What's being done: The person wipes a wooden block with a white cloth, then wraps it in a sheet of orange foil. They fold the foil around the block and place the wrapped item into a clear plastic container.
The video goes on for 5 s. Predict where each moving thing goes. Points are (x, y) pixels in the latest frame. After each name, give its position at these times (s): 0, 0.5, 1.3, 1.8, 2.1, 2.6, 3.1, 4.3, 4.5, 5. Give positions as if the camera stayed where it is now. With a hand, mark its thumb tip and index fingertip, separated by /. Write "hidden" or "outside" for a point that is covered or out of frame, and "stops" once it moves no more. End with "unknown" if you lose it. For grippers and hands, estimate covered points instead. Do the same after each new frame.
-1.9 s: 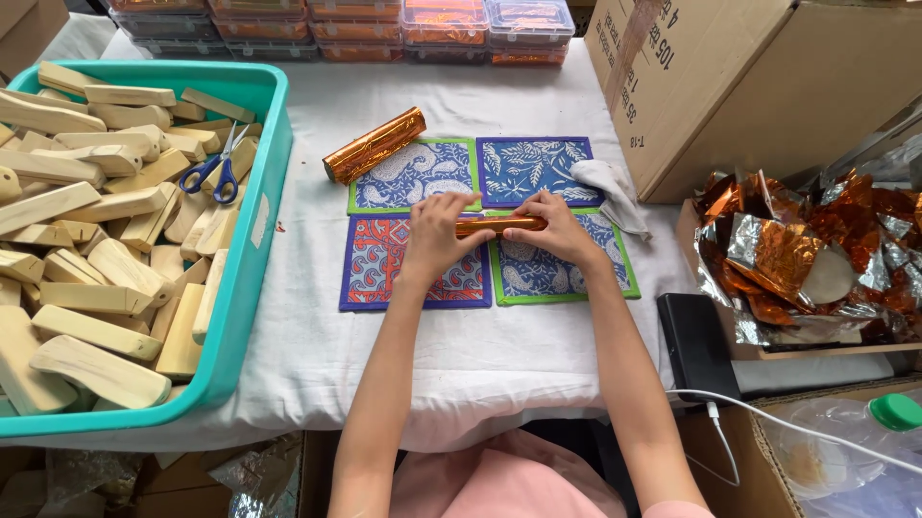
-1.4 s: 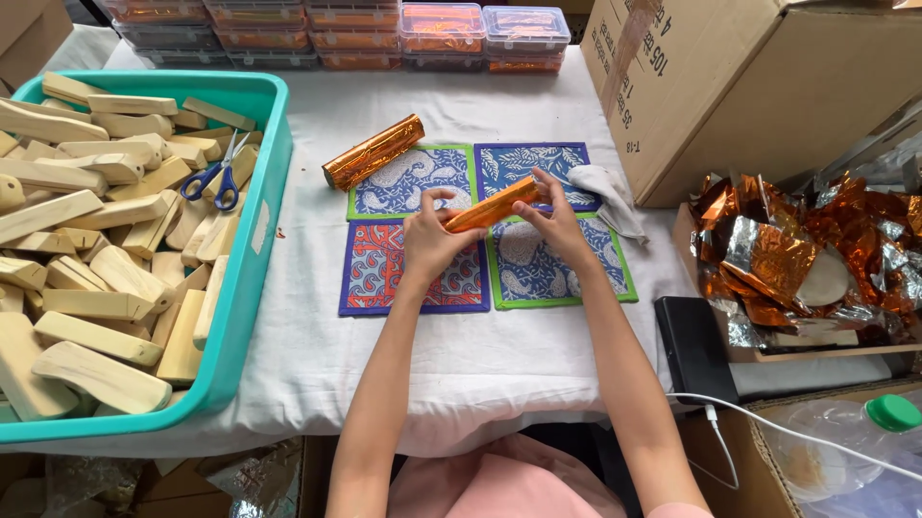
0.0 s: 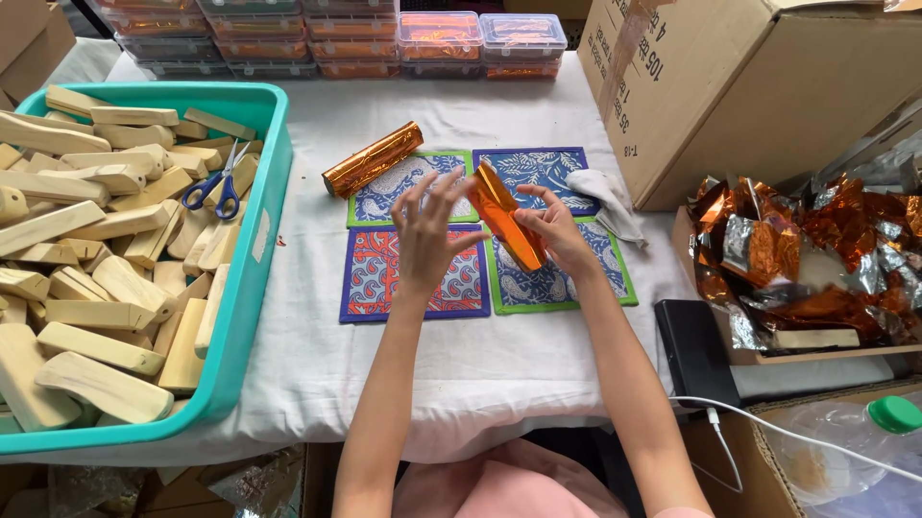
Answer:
orange foil roll: (506, 217) (512, 246) (507, 231) (491, 213) (466, 203) (397, 175) (369, 167) (379, 163) stops
white cloth: (606, 200) (606, 200) (606, 200) (606, 200) (606, 200) (606, 200) (606, 200) (606, 200) (576, 177) (569, 176)
left hand: (493, 241)/(465, 178) (499, 257)/(504, 225) (496, 256)/(485, 222) (477, 228)/(466, 218) (447, 216)/(439, 212) (374, 185)/(370, 187) (352, 176)/(344, 193) (343, 149)/(324, 153) (447, 184)/(437, 170) (511, 239)/(505, 224)
right hand: (519, 212)/(519, 189) (515, 231)/(514, 202) (517, 236)/(514, 209) (522, 207)/(518, 189) (494, 192)/(484, 183) (426, 162)/(422, 156) (396, 157)/(398, 150) (533, 151)/(537, 134) (563, 169)/(570, 158) (575, 166)/(582, 143)

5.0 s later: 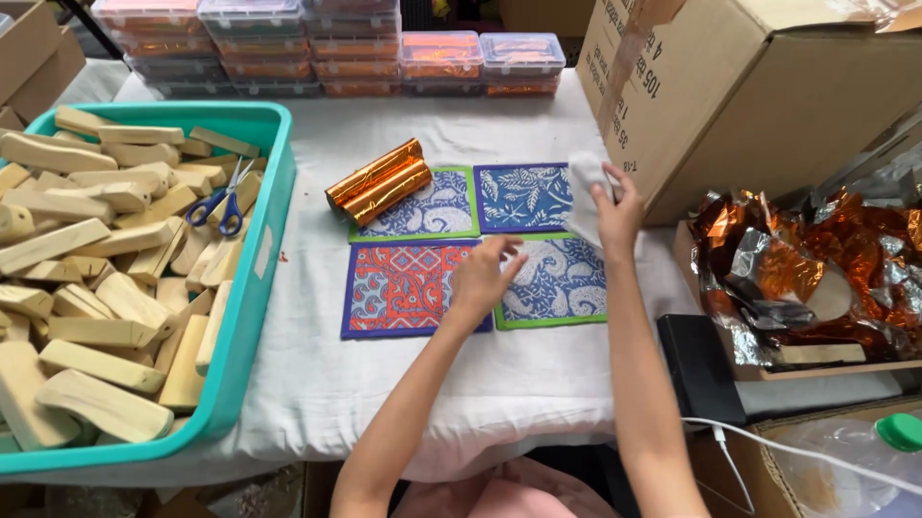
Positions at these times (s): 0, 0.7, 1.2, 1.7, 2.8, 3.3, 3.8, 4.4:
orange foil roll: (388, 193) (388, 193) (388, 193) (388, 193) (404, 178) (409, 178) (408, 182) (515, 237)
white cloth: (586, 199) (505, 222) (507, 231) (498, 223) (584, 225) (585, 231) (646, 222) (633, 216)
left hand: (528, 263)/(521, 248) (502, 221)/(496, 219) (504, 224)/(505, 224) (465, 207)/(470, 208) (401, 199)/(378, 174) (408, 199)/(386, 175) (409, 208)/(385, 181) (504, 259)/(499, 228)
right hand: (592, 189)/(599, 166) (525, 203)/(516, 200) (535, 194)/(489, 200) (508, 226)/(502, 207) (629, 221)/(625, 190) (626, 219)/(627, 209) (592, 199)/(644, 174) (533, 200)/(531, 190)

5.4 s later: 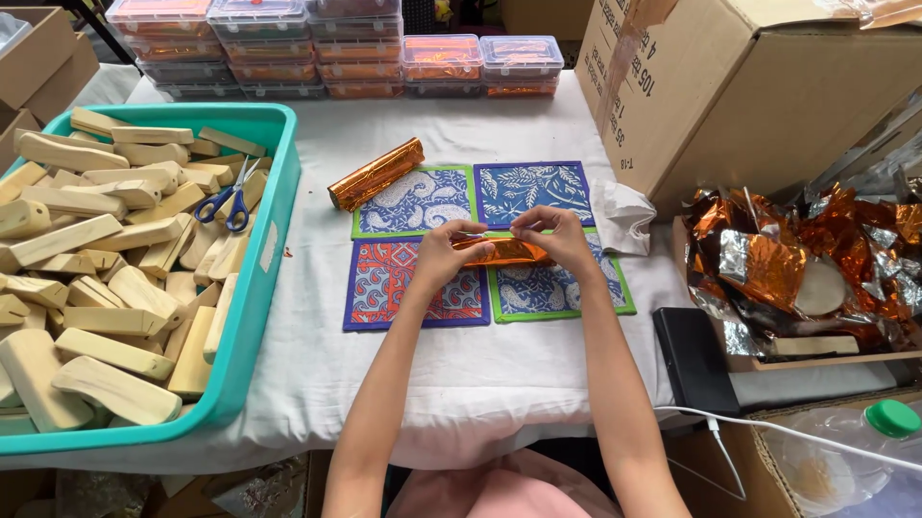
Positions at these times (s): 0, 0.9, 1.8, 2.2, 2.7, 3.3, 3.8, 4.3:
orange foil roll: (500, 252) (503, 245) (501, 258) (507, 262) (502, 256) (500, 258) (490, 224) (416, 187)
left hand: (491, 249)/(484, 230) (496, 253)/(475, 204) (484, 238)/(476, 213) (506, 276)/(501, 243) (504, 268)/(489, 248) (494, 281)/(476, 237) (477, 236)/(451, 225) (394, 191)/(385, 197)
right hand: (514, 235)/(513, 226) (503, 251)/(507, 238) (500, 246)/(503, 240) (502, 242)/(502, 233) (509, 279)/(503, 244) (518, 283)/(511, 243) (508, 222)/(517, 208) (432, 178)/(440, 175)

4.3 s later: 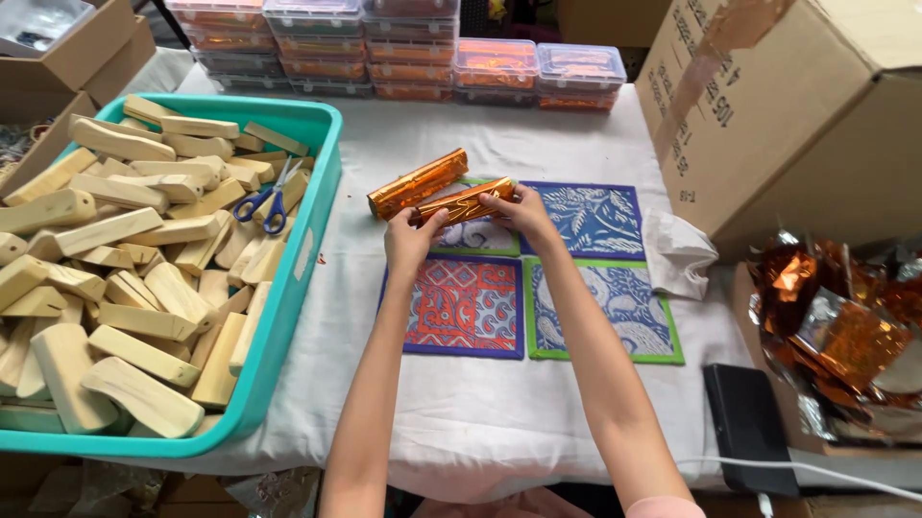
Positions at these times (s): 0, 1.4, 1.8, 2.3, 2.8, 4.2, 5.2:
orange foil roll: (464, 203) (442, 205) stops
white cloth: (680, 255) (680, 255) (688, 259) (632, 222) (567, 264) (567, 289) (560, 270)
left hand: (444, 209)/(433, 212) (371, 197)/(367, 204) (462, 212)/(455, 203) (558, 264)/(552, 247) (540, 269)/(531, 248) (533, 259)/(516, 257) (557, 267)/(513, 219)
right hand: (482, 197)/(490, 193) (486, 185)/(506, 180) (629, 215)/(635, 193) (649, 233)/(650, 205) (585, 245)/(590, 220) (592, 237)/(543, 246) (572, 245)/(560, 234)

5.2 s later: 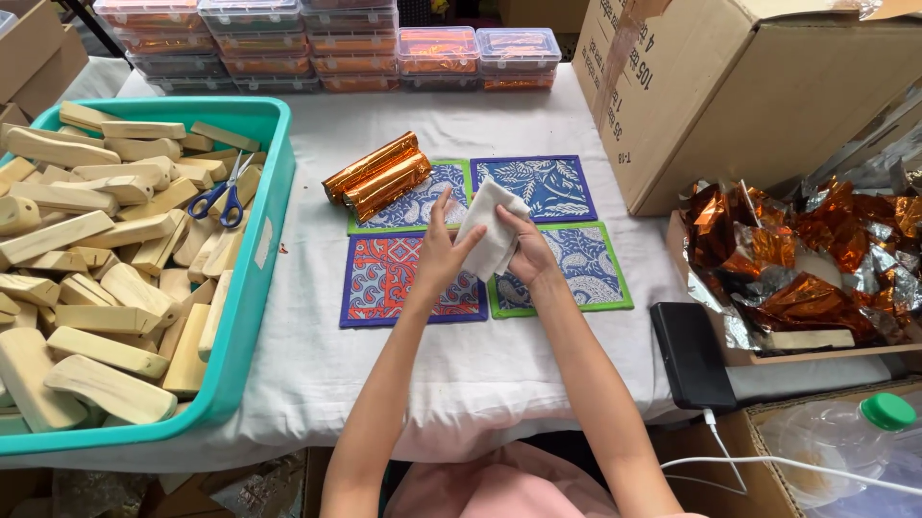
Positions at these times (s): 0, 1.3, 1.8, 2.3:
white cloth: (490, 229) (488, 265) stops
right hand: (502, 207)/(492, 199) (449, 254)/(476, 220) stops

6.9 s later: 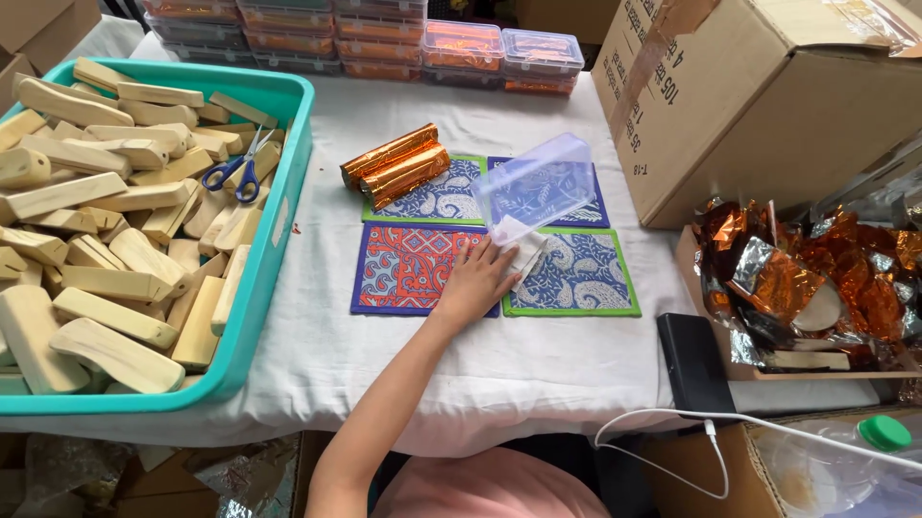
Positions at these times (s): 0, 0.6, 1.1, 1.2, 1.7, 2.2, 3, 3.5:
white cloth: (519, 248) (525, 241) (513, 233) (495, 232) (562, 222) (592, 226) (590, 206) (583, 203)
clear plastic container: (534, 187) (534, 187) (534, 187) (534, 187) (536, 167) (526, 193) (515, 220) (517, 224)
left hand: (519, 276)/(514, 245) (518, 284)/(512, 259) (491, 241)/(485, 240) (486, 229)/(481, 231) (529, 200)/(528, 165) (492, 218)/(499, 200) (470, 204)/(453, 197) (479, 205)/(480, 193)
right hand: (582, 510)/(606, 494) (472, 284)/(489, 257) (555, 197)/(550, 194) (564, 202)/(555, 201) (609, 212)/(566, 194) (645, 219)/(605, 199) (571, 196)/(580, 190) (555, 204)/(566, 192)

